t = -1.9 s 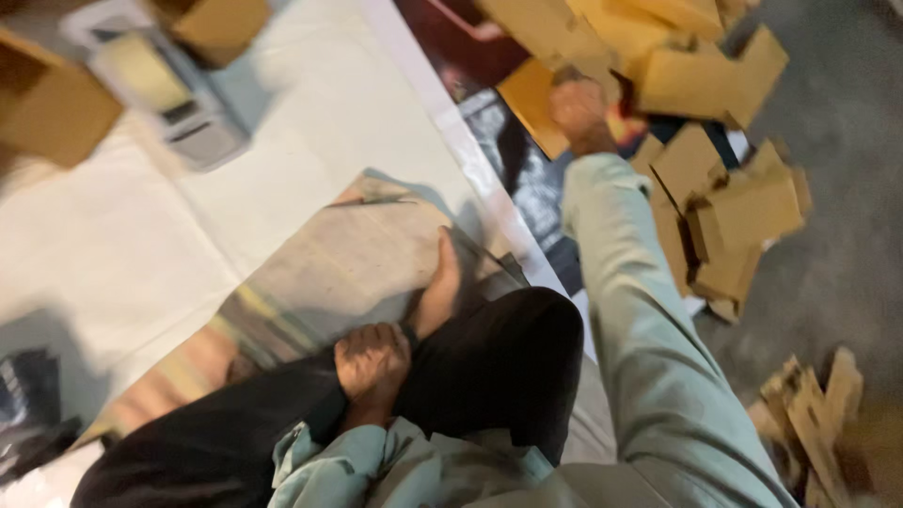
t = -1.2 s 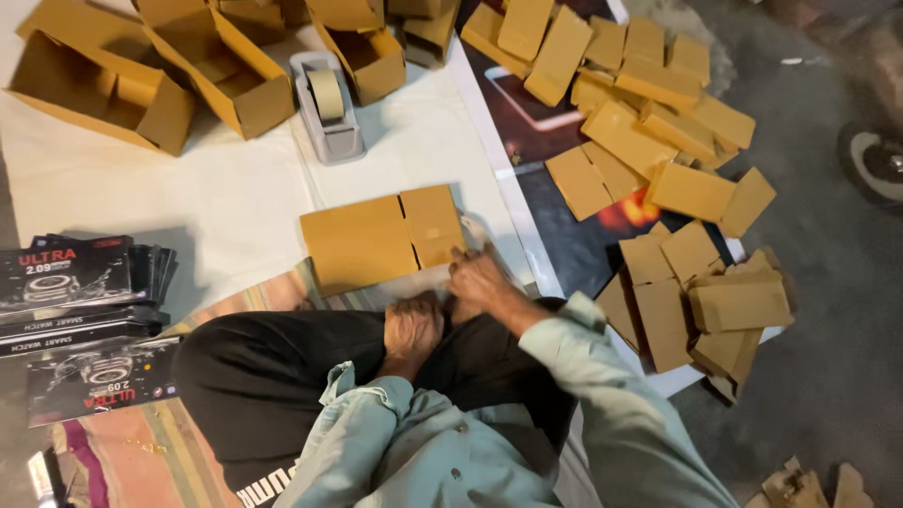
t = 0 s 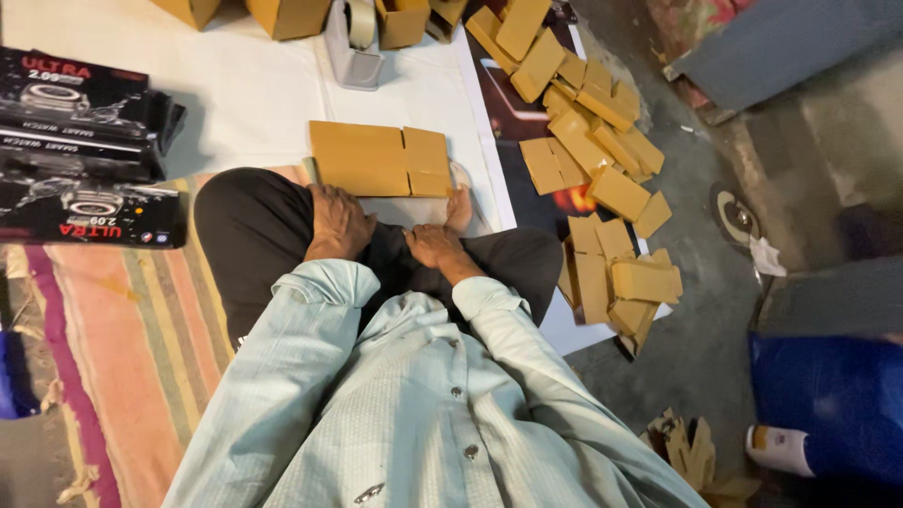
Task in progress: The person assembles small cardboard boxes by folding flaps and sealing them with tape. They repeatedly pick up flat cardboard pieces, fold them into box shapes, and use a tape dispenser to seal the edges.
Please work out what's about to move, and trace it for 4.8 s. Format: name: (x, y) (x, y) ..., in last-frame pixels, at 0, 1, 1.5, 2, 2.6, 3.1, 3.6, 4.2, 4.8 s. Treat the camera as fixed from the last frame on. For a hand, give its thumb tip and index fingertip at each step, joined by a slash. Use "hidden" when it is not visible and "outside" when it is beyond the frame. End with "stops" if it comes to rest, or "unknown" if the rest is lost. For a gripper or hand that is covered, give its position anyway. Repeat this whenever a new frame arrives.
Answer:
small brown cardboard box: (380, 159) (380, 159) (380, 156) (373, 154) (385, 150) (381, 150) (382, 167) (396, 170) (397, 174)
left hand: (374, 213)/(344, 193) (362, 211)/(338, 204) (334, 181)/(306, 173) (330, 159)/(316, 155) (324, 126)/(328, 126) (352, 153)/(312, 103) (342, 157)/(343, 136) (376, 176)/(349, 139) (386, 169)/(377, 140)
right hand: (407, 231)/(418, 233) (388, 236)/(393, 234) (410, 177)/(418, 178) (439, 162)/(440, 171) (457, 140)/(447, 149) (426, 155)/(427, 148) (419, 171)/(426, 140) (437, 140)/(419, 150) (423, 147)/(430, 151)

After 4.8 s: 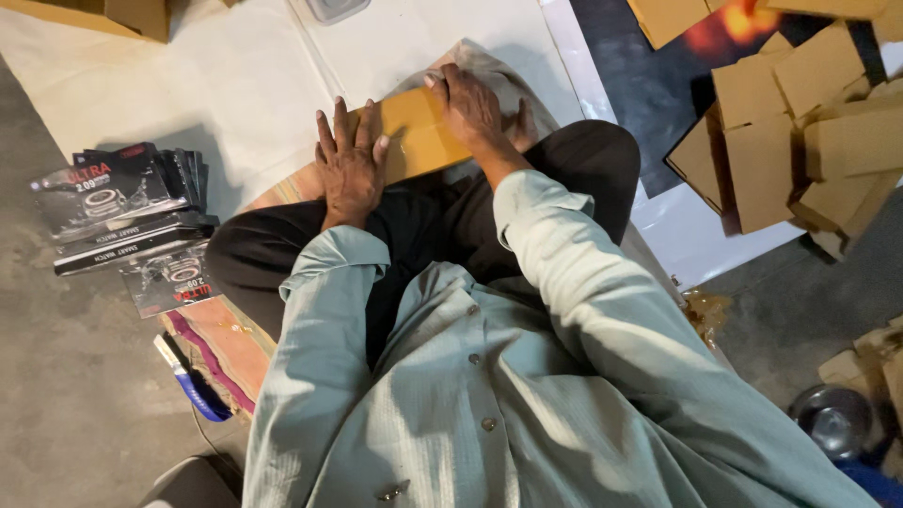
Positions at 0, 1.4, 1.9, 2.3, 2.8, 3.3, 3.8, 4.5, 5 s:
small brown cardboard box: (409, 134) (383, 124) stops
strip of clear tape: hidden hidden hidden hidden hidden (349, 6) (354, 20) (359, 28) (371, 45)
left hand: (389, 139)/(367, 106) (321, 32)/(333, 21) (342, 42)/(337, 2) (341, 41)/outside (348, 49)/(341, 5) (346, 53)/(344, 10) (319, 25)/(346, 6) outside/(356, 9) (358, 20)/(356, 23)
right hand: (432, 81)/(445, 78) outside outside outside outside (357, 16)/(369, 14) (366, 41)/(375, 42) (368, 50)/(380, 60) (379, 73)/(390, 79)

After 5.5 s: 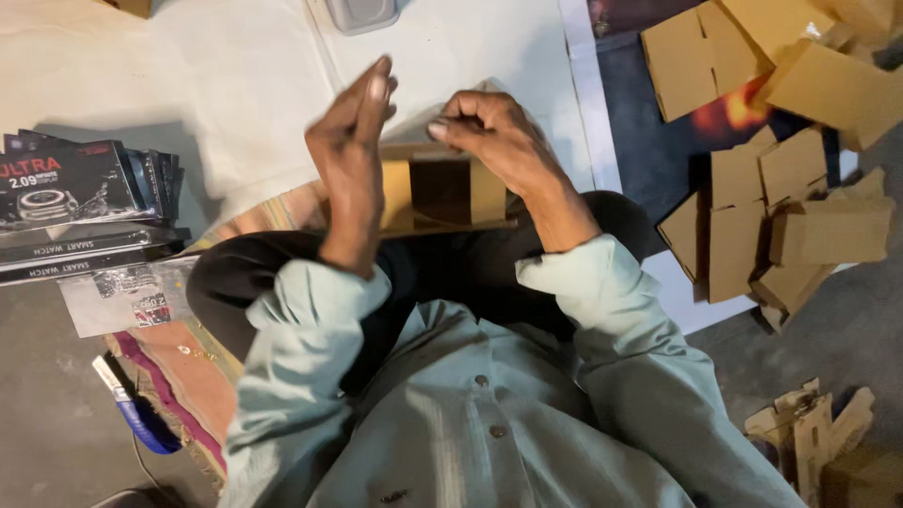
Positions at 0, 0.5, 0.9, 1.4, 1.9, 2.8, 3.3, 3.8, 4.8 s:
small brown cardboard box: (435, 189) (435, 189) (429, 160) (430, 171) (422, 155) stops
strip of clear tape: (406, 113) (438, 213) (446, 186) (445, 184) (428, 159) (430, 156) (428, 155) (426, 154) (417, 151)
left hand: (379, 84)/(380, 62) (412, 187)/(411, 164) (425, 150)/(422, 139) (424, 160)/(417, 156) (399, 155)/(395, 136) (403, 152)/(390, 134) (404, 155)/(389, 136) (402, 156)/(390, 137) (398, 152)/(354, 139)
right hand: (435, 128)/(442, 128) (459, 218)/(463, 180) (465, 201)/(473, 158) (458, 193)/(466, 142) (455, 158)/(472, 107) (457, 152)/(477, 115) (455, 150)/(463, 142) (456, 142)/(471, 138) (443, 194)/(440, 149)

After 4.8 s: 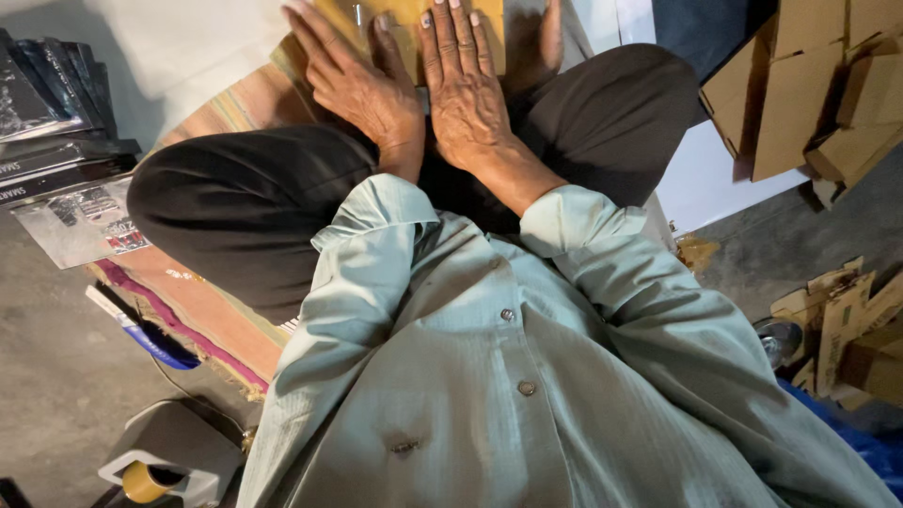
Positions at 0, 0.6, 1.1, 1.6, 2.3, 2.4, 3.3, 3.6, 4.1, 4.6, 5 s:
small brown cardboard box: (409, 28) (413, 27) (413, 26) (414, 23) (408, 16) (409, 36) (428, 24) (444, 33) (431, 30) (435, 32) (442, 41)
strip of clear tape: (399, 20) (405, 19) (410, 18) (415, 17) (406, 9) hidden hidden hidden (429, 25) stops
left hand: (373, 21)/(310, 4) outside/(313, 11) outside/(318, 14) (395, 20)/(331, 7) outside outside outside outside outside outside outside
right hand: (439, 83)/(431, 17) (437, 73)/(432, 10) (418, 63)/outside (418, 35)/outside (484, 1)/outside outside outside outside outside outside outside

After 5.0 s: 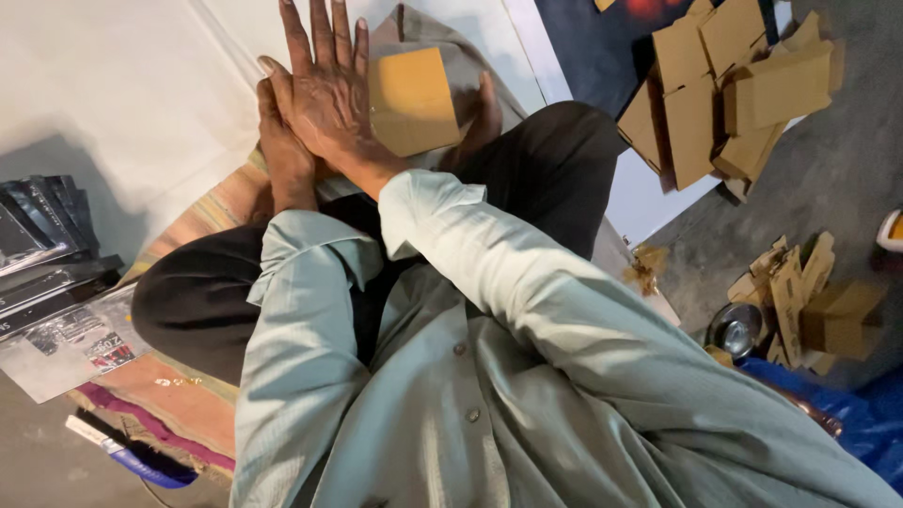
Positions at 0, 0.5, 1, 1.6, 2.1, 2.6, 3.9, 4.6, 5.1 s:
small brown cardboard box: (374, 107) (356, 104) (368, 101) (374, 102) (371, 124) outside hidden hidden hidden
left hand: (288, 77)/(282, 64) (271, 63)/(285, 70) (267, 65)/(286, 68) (263, 73)/(273, 76) (298, 148)/(297, 129) (208, 123)/(197, 95) (226, 66)/(207, 32) (356, 192)/(345, 199) (354, 190)/(340, 203)
right hand: (271, 61)/outside (377, 12)/outside (271, 59)/outside (441, 23)/(450, 41) (443, 60)/(436, 57) (364, 245)/(349, 182) (351, 241)/(345, 188) (358, 236)/(364, 201) (358, 232)/(376, 194)

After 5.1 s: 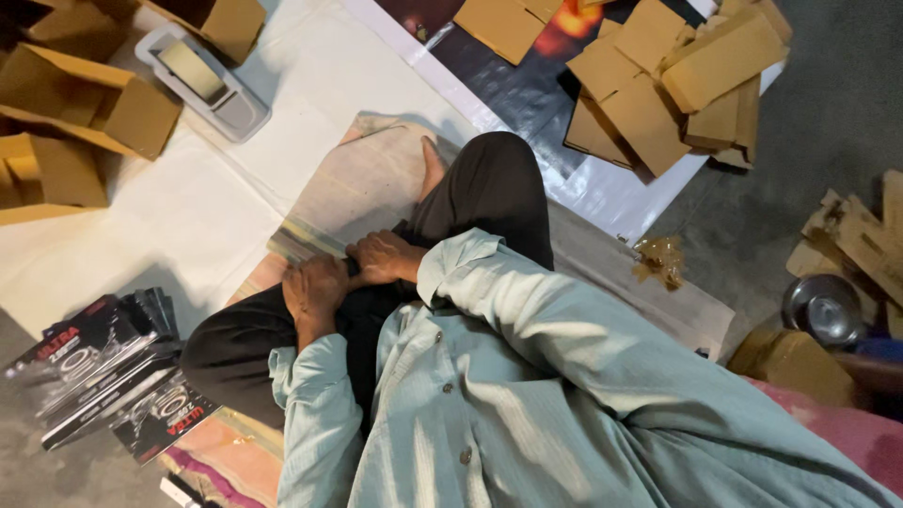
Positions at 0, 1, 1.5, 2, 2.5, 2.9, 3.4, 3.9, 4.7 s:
flat brown cardboard box blank: (508, 20) (508, 20) (508, 20) (508, 20) (508, 20) (498, 27) (395, 84) (248, 222) (207, 155)
left hand: (334, 258)/(328, 271) (329, 260)/(320, 270) (328, 245)/(319, 254) (363, 230)/(354, 236) (366, 227)/(351, 205) (361, 226)/(348, 209) (298, 188)/(305, 192) (249, 221)/(224, 214) (318, 215)/(254, 162)
right hand: (342, 290)/(359, 259) (341, 289)/(352, 258) (343, 236)/(334, 222) (349, 175)/(360, 174) (496, 39)/(538, 54) (509, 41)/(523, 51) (405, 134)/(405, 147) (262, 194)/(248, 153) (262, 158)/(254, 114)

